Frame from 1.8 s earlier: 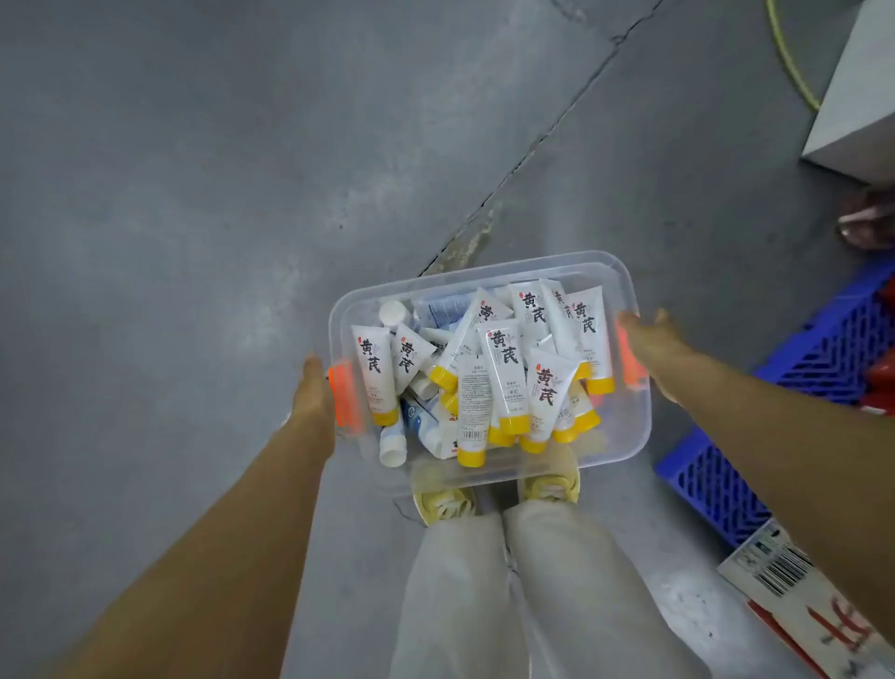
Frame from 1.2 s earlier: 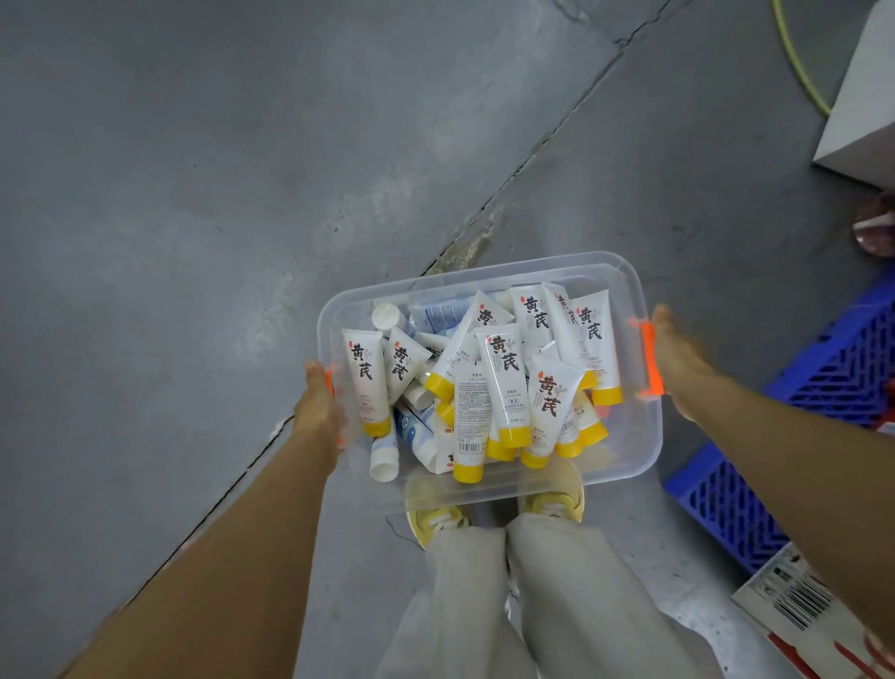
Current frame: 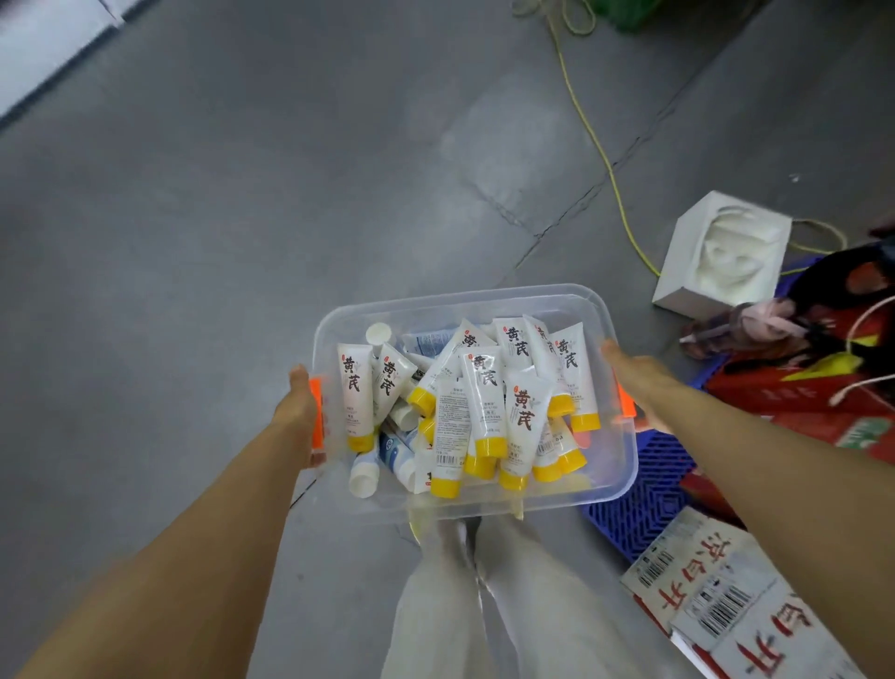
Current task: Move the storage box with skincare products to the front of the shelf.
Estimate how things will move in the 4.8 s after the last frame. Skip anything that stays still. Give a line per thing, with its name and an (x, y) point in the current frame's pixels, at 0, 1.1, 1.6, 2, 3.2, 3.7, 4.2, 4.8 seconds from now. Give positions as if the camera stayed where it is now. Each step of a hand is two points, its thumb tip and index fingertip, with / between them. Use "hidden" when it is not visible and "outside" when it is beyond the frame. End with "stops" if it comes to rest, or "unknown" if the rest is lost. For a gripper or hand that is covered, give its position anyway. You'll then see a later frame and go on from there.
clear plastic storage box with orange latches: (473, 400) outside outside outside outside outside outside outside
left hand: (297, 367)/(327, 401) outside outside outside outside unknown
right hand: (602, 338)/(602, 375) outside outside outside outside outside outside outside

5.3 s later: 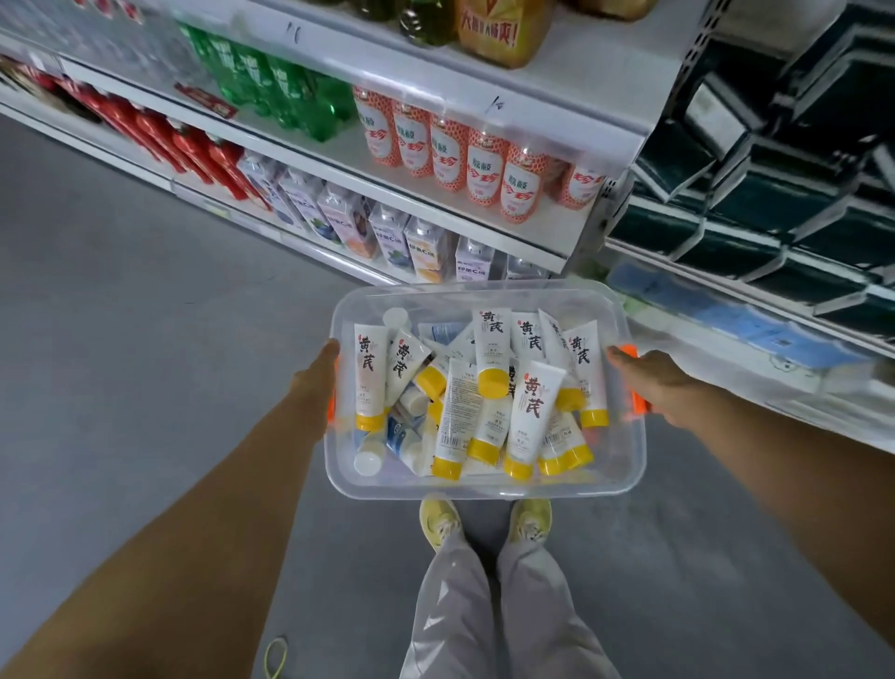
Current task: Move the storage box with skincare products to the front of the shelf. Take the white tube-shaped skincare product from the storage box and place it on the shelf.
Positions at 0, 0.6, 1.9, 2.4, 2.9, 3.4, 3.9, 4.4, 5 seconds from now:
clear plastic storage box with orange latches: (485, 391) (487, 392) (491, 421) (491, 421) (491, 421) (491, 421) (491, 421) hidden hidden
white tube with yellow cap: (530, 419) (530, 419) (569, 420) (744, 521) outside outside hidden outside outside
white tube with yellow cap: (454, 419) (454, 419) (477, 454) (652, 543) outside outside outside outside outside
left hand: (335, 341)/(340, 371) (377, 365)/(349, 350) (487, 483)/(489, 483) (650, 559)/(673, 562) outside outside unknown
right hand: (606, 346)/(623, 369) (620, 366)/(634, 349) (554, 438)/(565, 418) (750, 539)/(733, 518) outside outside unknown

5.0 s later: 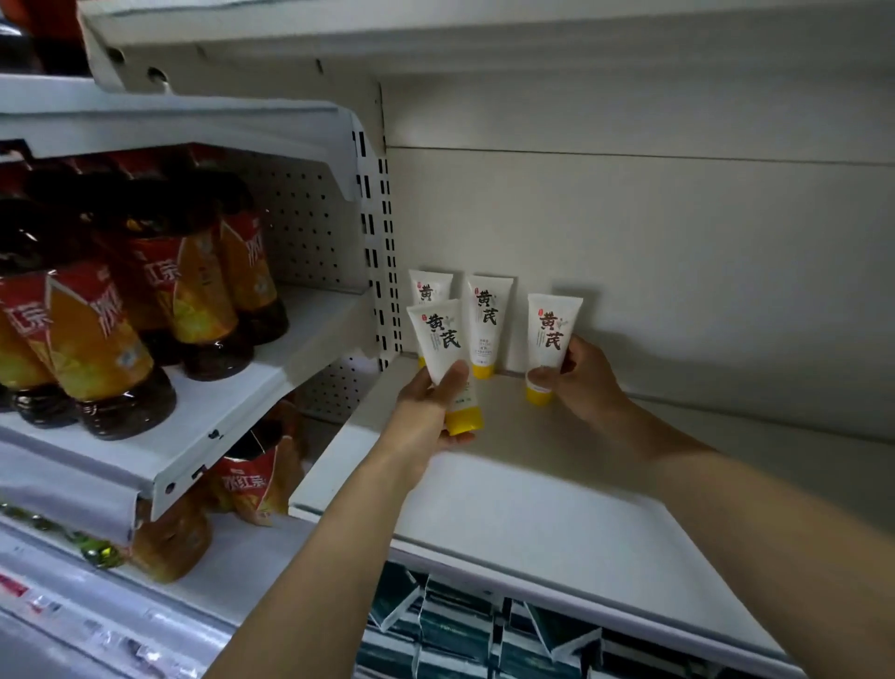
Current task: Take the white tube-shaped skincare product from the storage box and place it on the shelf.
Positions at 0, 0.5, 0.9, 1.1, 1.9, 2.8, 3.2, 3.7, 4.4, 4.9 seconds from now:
white tube with yellow cap: (548, 347) (541, 337) (542, 334) (542, 335) hidden (537, 331) stops
white tube with yellow cap: (446, 365) (439, 356) (441, 355) (443, 356) (540, 358) (607, 346) stops
left hand: (466, 362)/(467, 359) (457, 353)/(456, 352) (461, 355)/(460, 350) (464, 356)/(462, 349) (542, 364)/(555, 359) (560, 406)/(548, 374) (562, 404)/(548, 370) (555, 390)/(537, 370) (352, 484)/(370, 467) outside
right hand: (531, 379)/(540, 352) (524, 365)/(538, 345) (527, 365)/(546, 343) (528, 367)/(547, 343) (532, 411)/(530, 396) (590, 389)/(603, 368) (587, 389)/(603, 369) (610, 389)/(633, 385) (412, 441)/(416, 461) outside

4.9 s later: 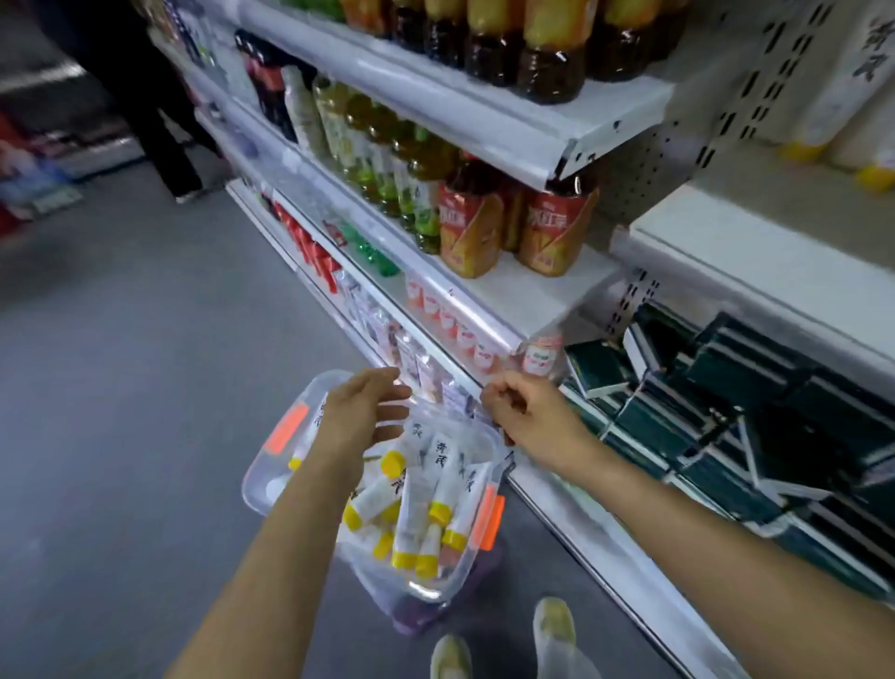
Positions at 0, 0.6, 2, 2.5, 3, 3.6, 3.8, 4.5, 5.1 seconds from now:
white tube with yellow cap: (431, 532) (434, 506) (501, 419) (670, 356) outside outside outside outside outside
white tube with yellow cap: (411, 518) (411, 518) (460, 403) (595, 335) (867, 249) outside outside outside outside
left hand: (392, 374)/(403, 375) (410, 452)/(384, 441) (456, 451)/(463, 425) (612, 369)/(603, 350) (885, 286)/(841, 271) outside outside outside outside
right hand: (488, 400)/(489, 411) (424, 498)/(438, 502) (487, 438)/(481, 428) (619, 377)/(617, 348) outside/(891, 283) outside outside outside outside

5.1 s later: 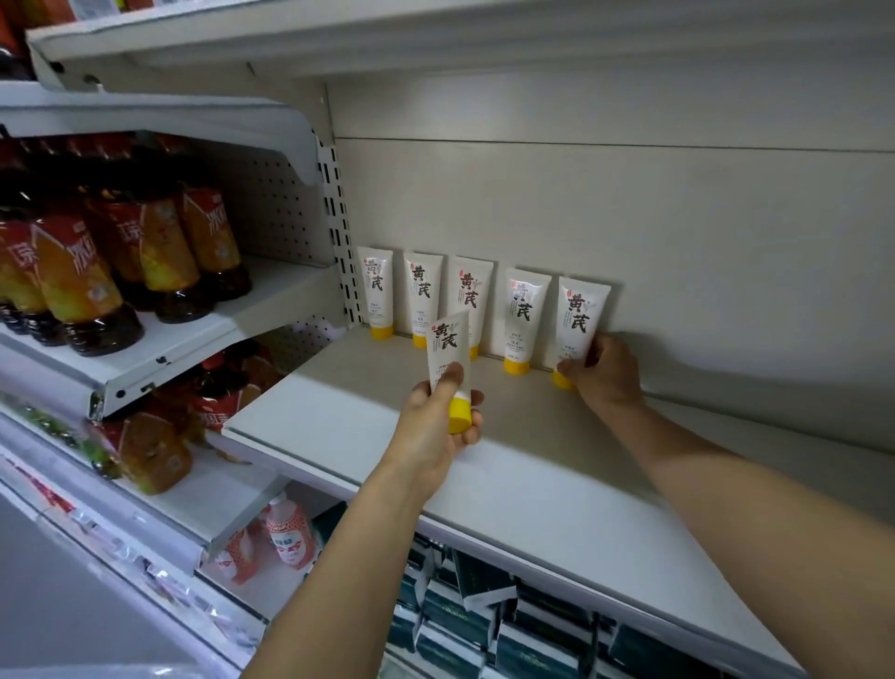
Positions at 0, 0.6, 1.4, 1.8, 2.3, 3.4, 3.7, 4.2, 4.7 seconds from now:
white tube with yellow cap: (450, 370) (397, 372) (336, 346) (347, 313) (357, 309) (354, 308) (345, 307) stops
left hand: (461, 366)/(462, 372) (404, 377)/(412, 382) (294, 358)/(303, 343) (323, 317)/(336, 324) (329, 315)/(334, 318) (252, 345)/(259, 342) (210, 367)/(231, 360) (31, 518)/(58, 516) outside
right hand: (560, 368)/(576, 357) (433, 356)/(427, 389) (329, 366)/(344, 351) (341, 350)/(354, 340) (349, 342)/(363, 331) (352, 351)/(374, 338) (348, 364)/(352, 355) (130, 474)/(113, 469) outside

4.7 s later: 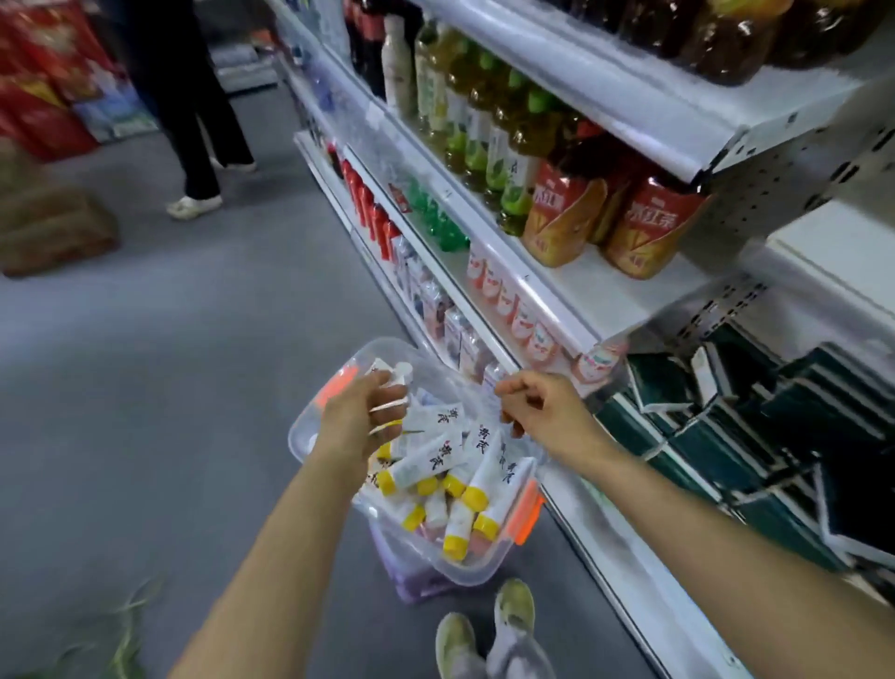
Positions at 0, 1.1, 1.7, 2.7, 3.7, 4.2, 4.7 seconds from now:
white tube with yellow cap: (473, 459) (473, 446) (503, 401) (708, 369) outside outside outside
white tube with yellow cap: (421, 465) (430, 459) (428, 413) (626, 285) outside outside outside
left hand: (385, 375)/(398, 377) (418, 480)/(407, 458) (459, 436)/(457, 433) (659, 325)/(645, 310) outside outside outside
right hand: (510, 401)/(498, 398) (501, 512)/(489, 507) (514, 391)/(530, 389) (681, 412)/(680, 401) outside outside outside

